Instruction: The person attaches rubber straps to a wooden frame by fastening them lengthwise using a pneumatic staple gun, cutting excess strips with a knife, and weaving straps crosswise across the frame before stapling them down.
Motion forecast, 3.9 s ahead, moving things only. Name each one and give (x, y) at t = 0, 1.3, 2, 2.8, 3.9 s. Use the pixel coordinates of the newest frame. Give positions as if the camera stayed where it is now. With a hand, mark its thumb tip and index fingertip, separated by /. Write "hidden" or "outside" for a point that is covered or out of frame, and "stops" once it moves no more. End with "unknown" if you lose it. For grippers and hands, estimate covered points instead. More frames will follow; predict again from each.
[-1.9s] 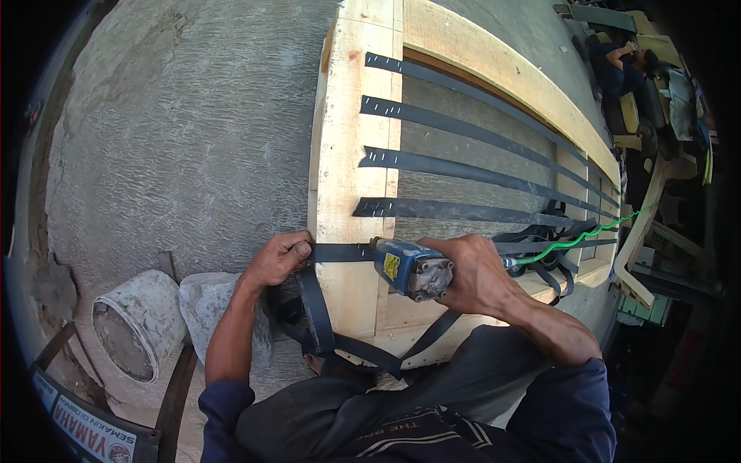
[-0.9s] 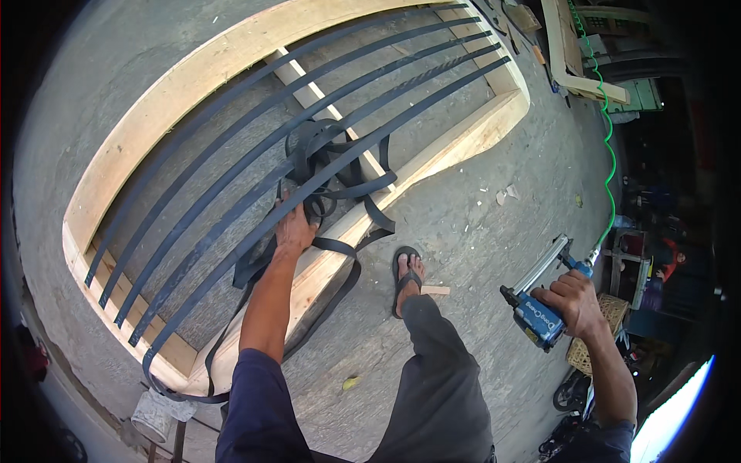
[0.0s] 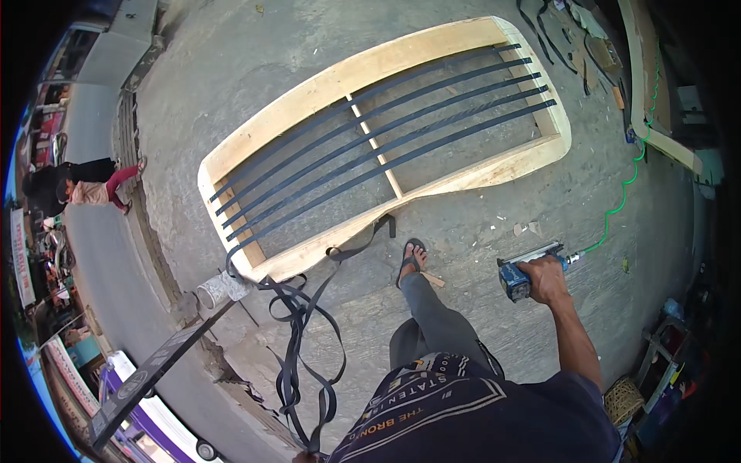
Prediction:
blue pneumatic staple gun: (519, 275) (542, 182) (581, 154) (599, 125) (575, 78)
long black rubber strap: (299, 341) (313, 306) (469, 173) (522, 149) (562, 82)
left hand: (310, 440)/(307, 440) (350, 247)/(346, 246) (455, 199)/(449, 174) (505, 149)/(491, 138) (559, 82)/(551, 87)
right hand: (531, 276)/(522, 263) (544, 186)/(542, 174) (586, 160)/(583, 149) (601, 128)/(600, 119) (581, 84)/(582, 82)

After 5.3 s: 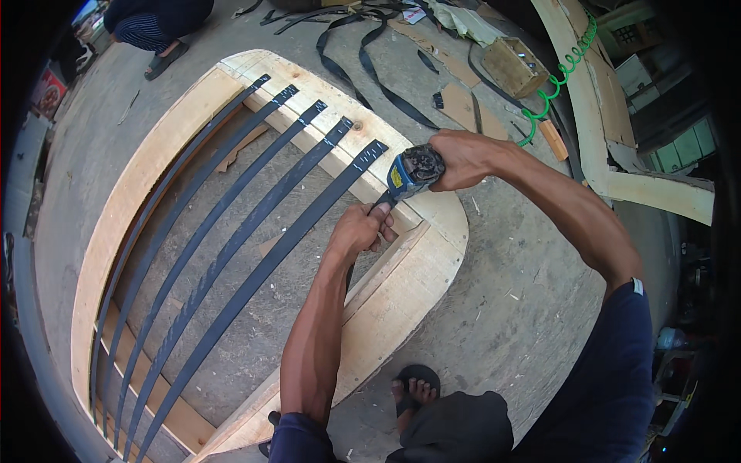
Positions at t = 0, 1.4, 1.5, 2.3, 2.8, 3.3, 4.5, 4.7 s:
blue pneumatic staple gun: (415, 171) (393, 342) (315, 425) hidden hidden outside outside outside
long black rubber strap: (380, 208) outside outside hidden outside outside stops
left hand: (387, 199)/(390, 219) outside outside unknown
right hand: (439, 181)/(444, 168) (409, 371)/(399, 330) (350, 458)/(324, 420) unknown

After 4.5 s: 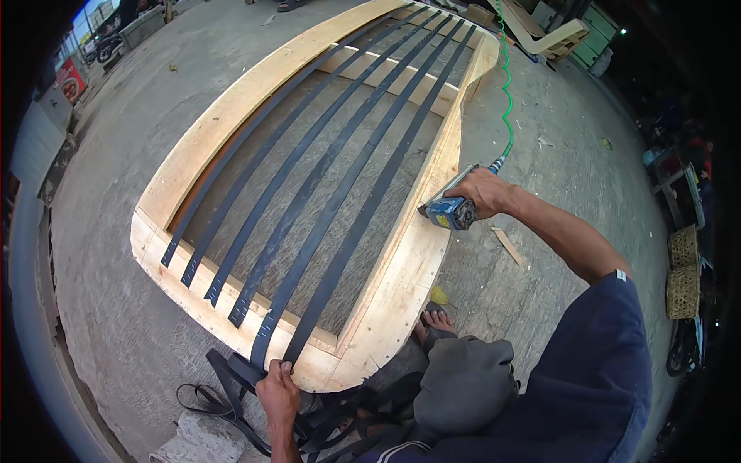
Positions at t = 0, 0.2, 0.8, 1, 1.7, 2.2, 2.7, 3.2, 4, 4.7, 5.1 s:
blue pneumatic staple gun: (449, 210) (445, 206) (458, 203) (461, 197) (396, 242) (311, 333) (314, 339) (303, 341) (296, 359) (480, 193) (549, 185)
long black rubber strap: (278, 399) (271, 411) (265, 398) (259, 395) (262, 385) (268, 380) (275, 383) (276, 381) (280, 379) (246, 377) (412, 405)
left hand: (283, 359)/(284, 367) (280, 368)/(284, 376) (285, 373)/(287, 386) (286, 372)/(288, 387) (278, 370)/(294, 372) (281, 364)/(297, 378) (286, 365)/(299, 382) (285, 364)/(299, 381) (286, 360)/(302, 378) (266, 367)/(265, 381) (352, 204)/(329, 180)
right hand: (466, 211)/(447, 197) (464, 206)/(445, 192) (472, 200)/(456, 188) (475, 194)/(461, 181) (422, 237)/(399, 226) (341, 321)/(319, 310) (345, 329)/(321, 315) (334, 327)/(311, 313) (327, 348)/(306, 331) (496, 190)/(476, 174) (555, 186)/(541, 178)

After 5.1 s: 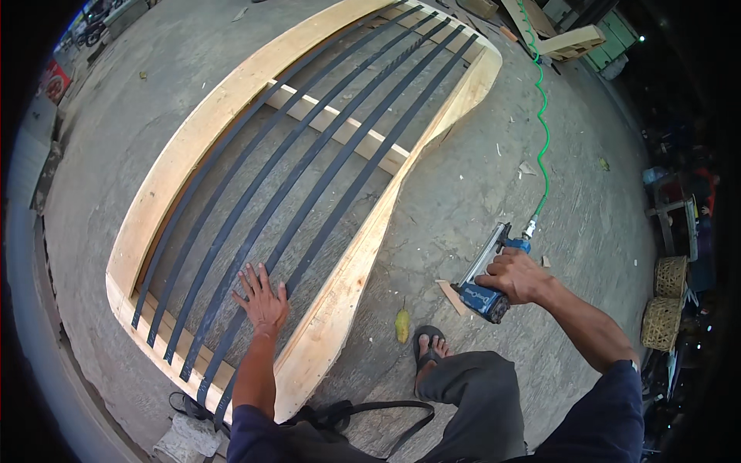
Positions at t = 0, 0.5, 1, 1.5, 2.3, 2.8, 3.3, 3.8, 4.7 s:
blue pneumatic staple gun: (484, 294) (643, 163) (574, 73) (506, 34) (489, 25) (489, 25) (489, 25) hidden hidden
long black rubber strap: (336, 417) (336, 417) (336, 417) (336, 417) (336, 417) (336, 417) (336, 417) (336, 417) (261, 421)
black-handled knife: hidden hidden hidden hidden (497, 61) (550, 55) (601, 165) (383, 319) (221, 384)
left hand: (279, 280)/(258, 257) (319, 436)/(313, 442) (474, 152)/(472, 165) (535, 89)/(536, 107) (633, 129)/(642, 150) (621, 185)/(617, 206) (631, 271)/(625, 276) (555, 433)/(551, 425) (202, 386)/(198, 387)
right hand: (500, 285)/(483, 275) (636, 172)/(624, 159) (581, 83)/(565, 84) (512, 42)/(501, 40) (498, 59)/(500, 62) (562, 65)/(562, 66) (615, 158)/(594, 151) (425, 318)/(411, 283) (249, 398)/(236, 382)

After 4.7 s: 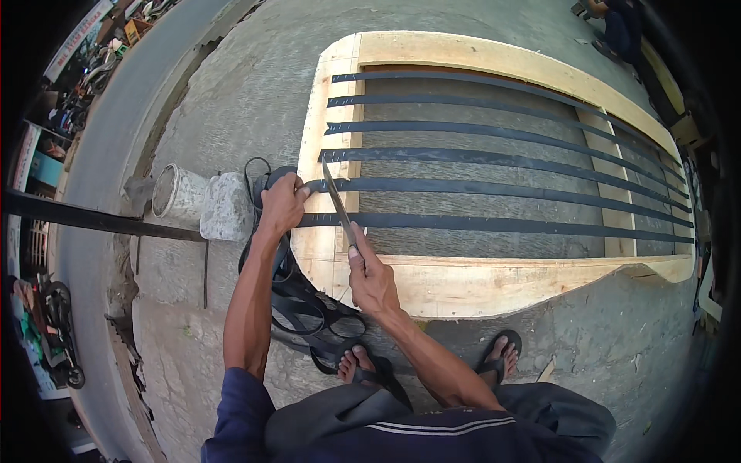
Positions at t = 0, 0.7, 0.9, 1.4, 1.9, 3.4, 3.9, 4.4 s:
long black rubber strap: (295, 284) (299, 292) (301, 296) (296, 288) (296, 293) (167, 387) (77, 425) hidden
black-handled knife: (340, 211) (334, 225) (330, 234) (333, 238) (319, 245) (656, 209) hidden hidden
left hand: (302, 191)/(296, 188) (305, 196)/(299, 195) (305, 200)/(299, 199) (280, 215)/(269, 211) (295, 231)/(289, 232) unknown
right hand: (349, 253)/(353, 227) (341, 249)/(343, 226) (342, 264)/(344, 237) (344, 273)/(346, 248) (334, 283)/(335, 259) (676, 363)/(666, 330) unknown

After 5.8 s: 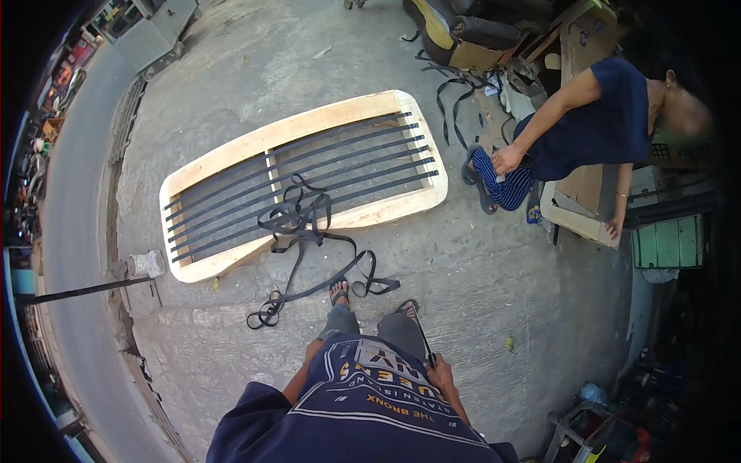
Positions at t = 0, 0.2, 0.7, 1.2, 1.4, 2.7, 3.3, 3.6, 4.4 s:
long black rubber strap: (301, 231) (301, 231) (301, 231) (301, 231) (301, 231) (319, 250) (316, 295) (350, 288) (397, 236)
black-handled knife: (426, 345) (435, 318) (453, 299) (505, 188) (486, 120) hidden (425, 82) stops
left hand: (321, 340)/(314, 338) (339, 332)/(331, 333) (405, 326)/(395, 325) (417, 234)/(409, 240) (364, 198)/(361, 197) (389, 236)/(386, 242) (517, 378)/(522, 389) (554, 351)/(566, 366) (397, 180)/(397, 182)
right hand: (424, 358)/(431, 352) (433, 330)/(438, 326) (461, 315)/(462, 311) (510, 197)/(515, 199) (490, 133)/(497, 137) (376, 90)/(378, 96) (382, 96)/(384, 98) (380, 95)/(382, 96) (397, 166)/(394, 171)

